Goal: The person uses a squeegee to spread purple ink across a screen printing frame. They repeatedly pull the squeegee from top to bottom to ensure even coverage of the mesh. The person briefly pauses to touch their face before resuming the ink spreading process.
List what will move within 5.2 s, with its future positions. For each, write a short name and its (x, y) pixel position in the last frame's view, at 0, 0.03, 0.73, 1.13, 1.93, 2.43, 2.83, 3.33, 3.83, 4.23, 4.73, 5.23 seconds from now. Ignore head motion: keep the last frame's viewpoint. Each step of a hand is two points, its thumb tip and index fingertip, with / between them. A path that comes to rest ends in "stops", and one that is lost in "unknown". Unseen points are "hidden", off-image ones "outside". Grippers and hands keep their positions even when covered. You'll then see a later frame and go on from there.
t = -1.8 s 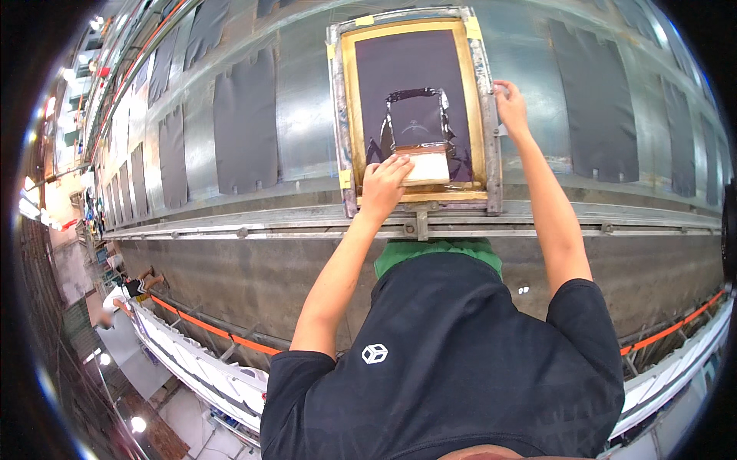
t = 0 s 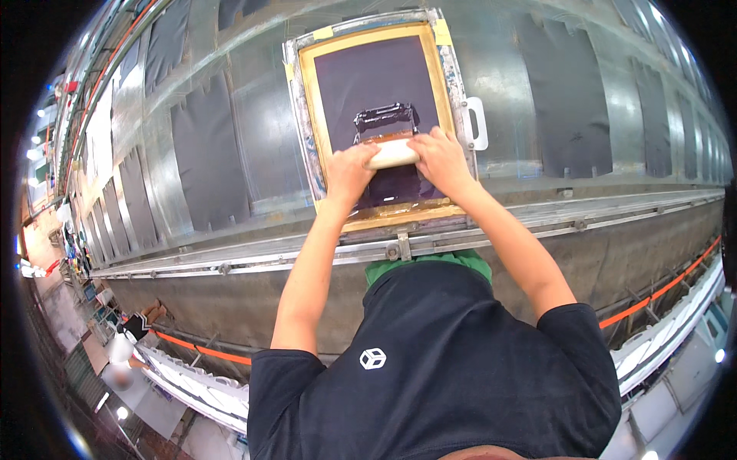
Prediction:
purple screen printing frame: (379, 118) (379, 118) (379, 118) (380, 121) (218, 164) (228, 164) (218, 169) (218, 169) (227, 164) (215, 168) (152, 202) (153, 204)
wooden squeegee: (390, 151) (393, 169) (396, 185) (397, 185) (247, 221) (242, 215) (228, 182) (224, 170) (243, 212) (238, 219) (170, 237) (167, 250)
left hand: (371, 163)/(378, 149) (372, 172)/(379, 157) (372, 195)/(383, 179) (376, 206)/(387, 185) (241, 240)/(237, 223) (232, 230)/(231, 218) (221, 191)/(221, 180) (217, 181)/(219, 166) (233, 227)/(234, 211) (233, 238)/(227, 221) (170, 251)/(165, 239) (166, 261)/(160, 251)
right hand: (419, 162)/(410, 144) (421, 170)/(411, 153) (423, 191)/(418, 172) (467, 87)/(466, 84) (270, 130)/(275, 124) (272, 140)/(279, 127) (242, 188)/(234, 174) (236, 174)/(231, 163) (274, 148)/(282, 131) (257, 121)/(263, 114) (168, 178)/(171, 173) (169, 180)/(172, 175)

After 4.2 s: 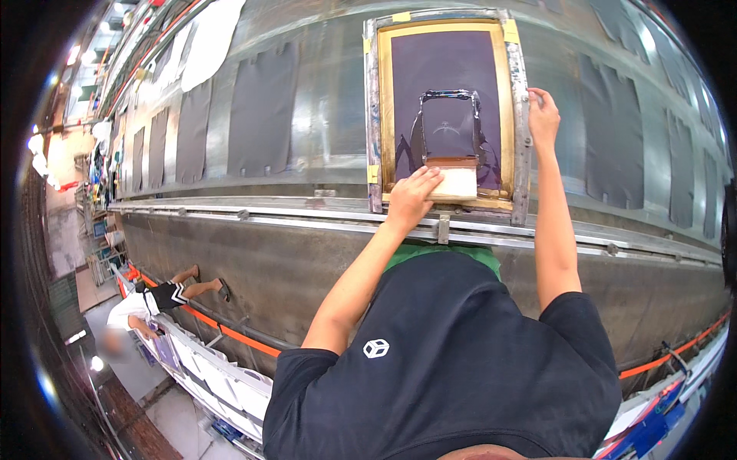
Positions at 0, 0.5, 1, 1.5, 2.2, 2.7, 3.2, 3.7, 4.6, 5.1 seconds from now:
purple screen printing frame: (446, 110) (287, 119) (275, 126) (275, 125) (275, 125) (280, 125) (233, 130) (206, 142) (199, 143) (199, 143)
wooden squeegee: (453, 179) (295, 174) (271, 192) (271, 128) (275, 136) (278, 169) (238, 175) (208, 188) (203, 172) (206, 175)
left hand: (426, 200)/(439, 176) (281, 194)/(285, 173) (260, 207)/(261, 189) (262, 137)/(266, 127) (266, 140)/(271, 133) (264, 181)/(270, 166) (232, 192)/(231, 176) (202, 201)/(201, 188) (200, 176)/(201, 167) (201, 180)/(204, 171)
right hand: (528, 94)/(528, 91) (352, 93)/(354, 91) (331, 102)/(334, 98) (283, 137)/(282, 121) (288, 142)/(283, 129) (342, 102)/(350, 96) (277, 101)/(283, 99) (239, 121)/(244, 119) (209, 177)/(204, 167) (212, 180)/(208, 170)

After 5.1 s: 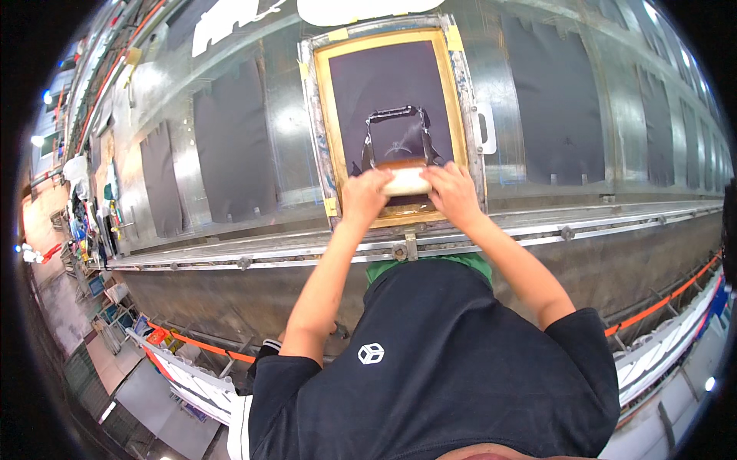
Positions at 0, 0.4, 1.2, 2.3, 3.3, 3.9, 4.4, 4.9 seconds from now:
purple screen printing frame: (390, 122) (392, 126) (244, 158) (247, 155) (249, 159) (171, 187) (174, 192) (160, 199)
wooden squeegee: (404, 179) (409, 185) (274, 212) (257, 200) (265, 208) (199, 226) (193, 243) (172, 193)
left hand: (381, 189)/(391, 173) (387, 206)/(397, 185) (265, 231)/(263, 214) (248, 207)/(250, 195) (257, 225)/(255, 208) (195, 243)/(191, 228) (187, 254)/(185, 243) (169, 201)/(169, 192)
right hand: (431, 188)/(423, 171) (477, 94)/(479, 91) (308, 120)/(312, 116) (275, 207)/(262, 192) (312, 111)/(319, 107) (199, 160)/(205, 154) (204, 164)/(207, 160) (180, 200)/(174, 187)

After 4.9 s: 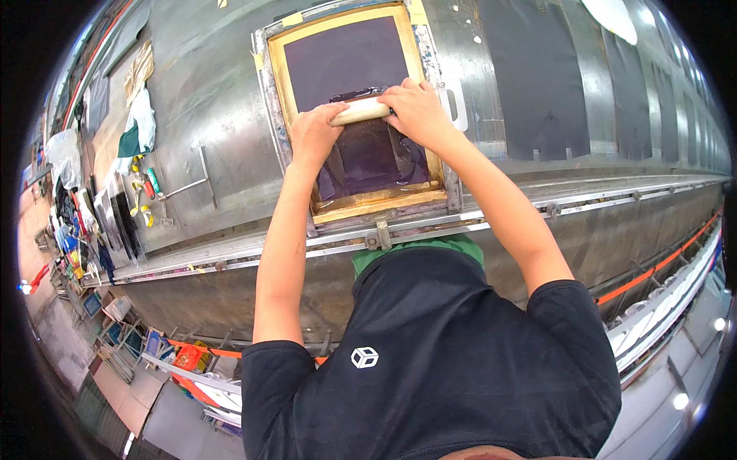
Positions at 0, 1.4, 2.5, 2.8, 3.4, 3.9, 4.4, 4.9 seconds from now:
purple screen printing frame: (355, 113) (355, 113) (288, 88) (126, 229) (129, 317) (152, 351) (104, 313) (89, 292)
wooden squeegee: (360, 110) (356, 141) (267, 184) (140, 291) (154, 348) (181, 367) (121, 331) (100, 309)
left hand: (338, 127)/(346, 109) (339, 157)/(345, 136) (250, 206)/(262, 188) (143, 305)/(142, 282) (158, 354)/(159, 348) (183, 372)/(186, 369) (124, 337)/(125, 333) (101, 315)/(102, 309)
right hand: (389, 124)/(381, 99) (428, 121)/(436, 98) (486, 24)/outside (136, 114)/(152, 62) (100, 263)/(99, 257) (127, 324)/(128, 322) (91, 289)/(89, 284) (75, 272)/(74, 266)

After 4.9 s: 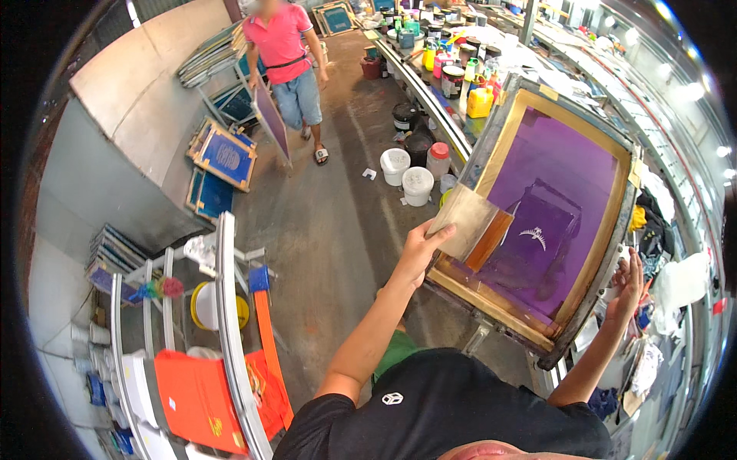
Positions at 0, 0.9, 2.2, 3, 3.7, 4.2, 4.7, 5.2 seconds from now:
purple screen printing frame: (541, 216) (445, 55) (302, 34) (315, 17) (347, 7) (389, 17) (409, 18) (406, 14)
wooden squeegee: (470, 228) (396, 50) (275, 55) (294, 25) (326, 13) (375, 4) (403, 4) (411, 4)
clear plastic bottle with yellow label: hidden hidden (369, 10) (369, 10) (369, 10) (369, 10) (369, 26) outside
left hand: (454, 224)/(453, 218) (384, 49)/(386, 54) (272, 51)/(272, 58) (290, 22)/(289, 26) (324, 10)/(324, 13) (374, 0)/(377, 3) (402, 0)/(405, 5) (412, 0)/(413, 4)
right hand: (634, 257)/(631, 248) (514, 69)/(514, 70) (322, 24)/(322, 29) (336, 13)/(335, 15) (358, 2)/(357, 4) (366, 3)/(371, 2) (373, 25)/(370, 27) outside/(381, 1)

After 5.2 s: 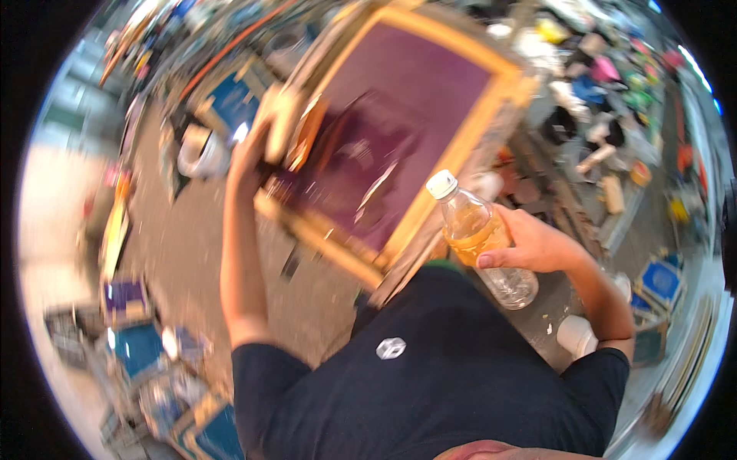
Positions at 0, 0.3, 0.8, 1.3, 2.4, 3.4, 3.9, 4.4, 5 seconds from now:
purple screen printing frame: (386, 138) (380, 148) (357, 152) (312, 134) (254, 120) outside outside outside outside
wooden squeegee: (291, 127) (294, 115) (273, 129) (236, 152) (187, 150) outside outside outside outside
clear plastic bottle with yellow label: (481, 239) (395, 258) (364, 266) (468, 166) (617, 221) hidden hidden hidden hidden
left hand: (264, 121)/(272, 126) (266, 109)/(276, 121) (245, 124)/(257, 130) (215, 146)/(225, 147) (174, 144)/(182, 151) outside outside outside outside
right hand: (476, 258)/(470, 226) (360, 249)/(394, 258) (325, 259)/(354, 259) (455, 190)/(468, 155) (541, 226)/(544, 229) (320, 4)/(324, 8) outside outside outside

